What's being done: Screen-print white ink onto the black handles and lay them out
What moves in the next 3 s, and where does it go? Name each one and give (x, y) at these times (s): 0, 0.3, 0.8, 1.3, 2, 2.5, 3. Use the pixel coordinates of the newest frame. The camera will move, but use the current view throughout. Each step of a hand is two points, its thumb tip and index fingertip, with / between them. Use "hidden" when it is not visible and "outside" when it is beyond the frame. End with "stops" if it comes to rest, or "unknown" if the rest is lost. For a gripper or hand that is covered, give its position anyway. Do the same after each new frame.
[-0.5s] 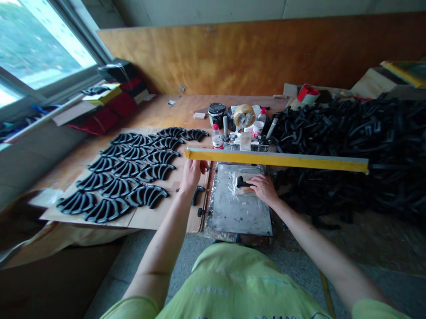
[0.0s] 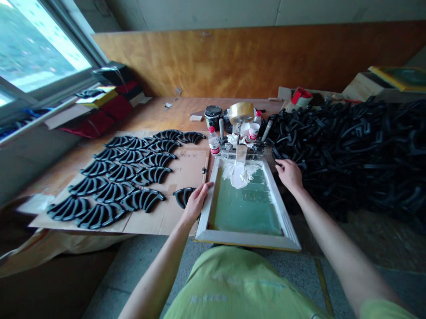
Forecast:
screen printing frame: (245, 202) (241, 202) (241, 201) (243, 204) (267, 162) stops
small wooden squeegee: (241, 154) (240, 162) (241, 179) (239, 156) (241, 144) stops
curved black handle: hidden hidden hidden hidden (241, 183) (172, 208) (168, 207)
curved black handle: hidden hidden hidden hidden hidden (277, 177) (268, 191)
left hand: (208, 186)/(212, 183) (214, 195)/(212, 189) (213, 195)/(212, 190) (211, 190)/(211, 184) (222, 183)/(228, 187) (175, 207)/(176, 212) (169, 208)/(170, 212)
right hand: (274, 167)/(272, 161) (242, 164)/(239, 161) (243, 183)/(243, 185) (241, 160)/(240, 148) (247, 190)/(246, 187) (275, 178)/(274, 175) (269, 189)/(272, 171)

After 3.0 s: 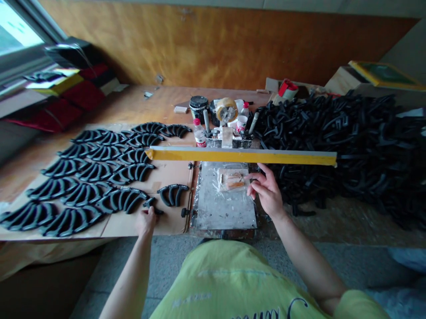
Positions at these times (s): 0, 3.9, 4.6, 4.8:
small wooden squeegee: (227, 137) (226, 141) (234, 161) (237, 159)
white tissue: hidden (246, 119) (271, 133) (267, 137)
left hand: (153, 207)/(155, 211) (226, 139)/(229, 133) (233, 157)/(229, 152) (241, 159)/(244, 158)
right hand: (255, 183)/(258, 164) (243, 127)/(243, 127) (276, 130)/(275, 127) (274, 134)/(272, 132)

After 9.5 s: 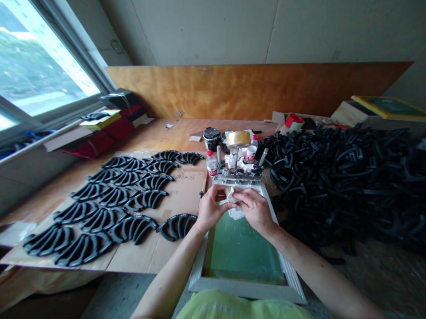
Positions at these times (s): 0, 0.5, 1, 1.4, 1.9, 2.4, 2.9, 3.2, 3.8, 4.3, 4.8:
white tissue: (232, 196) (244, 201) (239, 185) (238, 196) (236, 195) (245, 204) (237, 185) (237, 187) (237, 183) (240, 183) (240, 185)
left hand: (237, 206)/(227, 191) (232, 202)/(222, 187) (235, 204)/(226, 189) (232, 203)/(222, 187) (235, 204)/(224, 190) (229, 199)/(218, 188) (237, 208)/(226, 191) (236, 206)/(226, 190) (235, 208)/(227, 191) stops
right hand: (237, 199)/(230, 198) (248, 199)/(244, 201) (238, 186)/(237, 183) (242, 200)/(231, 189) (237, 200)/(233, 198) (249, 204)/(245, 201) (242, 190)/(242, 193) (243, 191)/(241, 195) (245, 186)/(240, 189) (246, 187)/(241, 190) (245, 190)/(242, 193)

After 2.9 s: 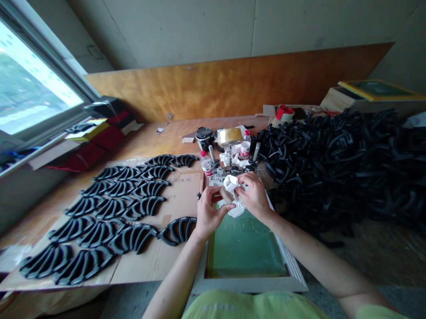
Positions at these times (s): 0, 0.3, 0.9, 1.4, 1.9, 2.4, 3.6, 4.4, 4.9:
small wooden squeegee: (226, 195) (226, 193) (227, 195) (228, 196) (227, 196) (228, 198) (219, 185) (225, 186) (221, 187)
white tissue: (231, 183) (231, 186) (232, 181) (234, 181) (235, 183) (235, 185) (256, 189) (257, 192) (259, 192)
left hand: (233, 207)/(221, 191) (232, 204)/(221, 190) (231, 207)/(221, 191) (231, 208)/(222, 191) (231, 208)/(221, 191) (231, 209)/(221, 192) (208, 191)/(205, 183) (218, 192)/(213, 183) (213, 190)/(212, 182)
right hand: (237, 187)/(237, 191) (237, 189)/(236, 193) (239, 184)/(234, 187) (241, 184)/(236, 187) (240, 187)/(237, 190) (241, 190)/(238, 194) (255, 189)/(256, 188) (256, 192)/(259, 186) (259, 192)/(265, 191)

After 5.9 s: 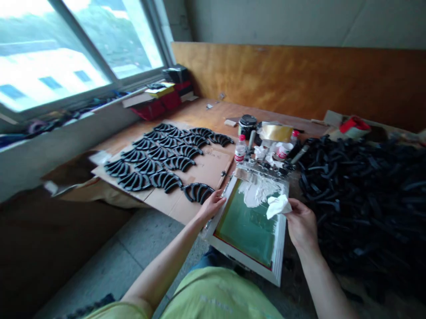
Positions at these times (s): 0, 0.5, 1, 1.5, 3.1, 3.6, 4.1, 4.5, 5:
white tissue: (278, 206) (167, 192) (13, 161) hidden hidden hidden hidden hidden hidden
white tissue: hidden hidden hidden hidden (306, 162) (308, 187) (311, 224) (315, 272) (327, 307)
red-capped clear plastic bottle: (240, 150) (240, 150) (240, 150) (240, 150) (240, 150) (240, 147) (234, 145) (233, 167) (286, 250)
left hand: (227, 199)/(226, 192) (195, 214)/(200, 205) (75, 237)/(89, 237) (124, 200)/(134, 200) (213, 186)/(211, 186) (239, 155)/(235, 147) (240, 148)/(235, 143) (236, 177)/(234, 162) (278, 250)/(287, 247)
right hand: (279, 208)/(283, 203) (164, 195)/(172, 189) (28, 177)/(32, 170) (151, 179)/(153, 177) (312, 163)/(306, 161) unknown

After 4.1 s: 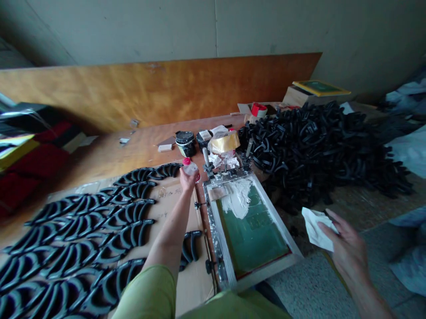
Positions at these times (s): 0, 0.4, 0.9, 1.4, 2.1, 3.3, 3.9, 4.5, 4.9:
white tissue: (294, 196) (321, 229) (346, 247) (365, 262) (379, 269) (389, 263) (356, 253) (355, 257) (337, 242)
red-capped clear plastic bottle: (190, 170) (213, 198) (301, 233) (325, 241) (330, 235) (328, 235) (200, 163) stops
left hand: (199, 170)/(189, 168) (223, 207)/(210, 193) (297, 238)/(299, 229) (326, 239)/(329, 238) (337, 235)/(340, 235) (332, 251)/(328, 230) (214, 168)/(201, 158) unknown

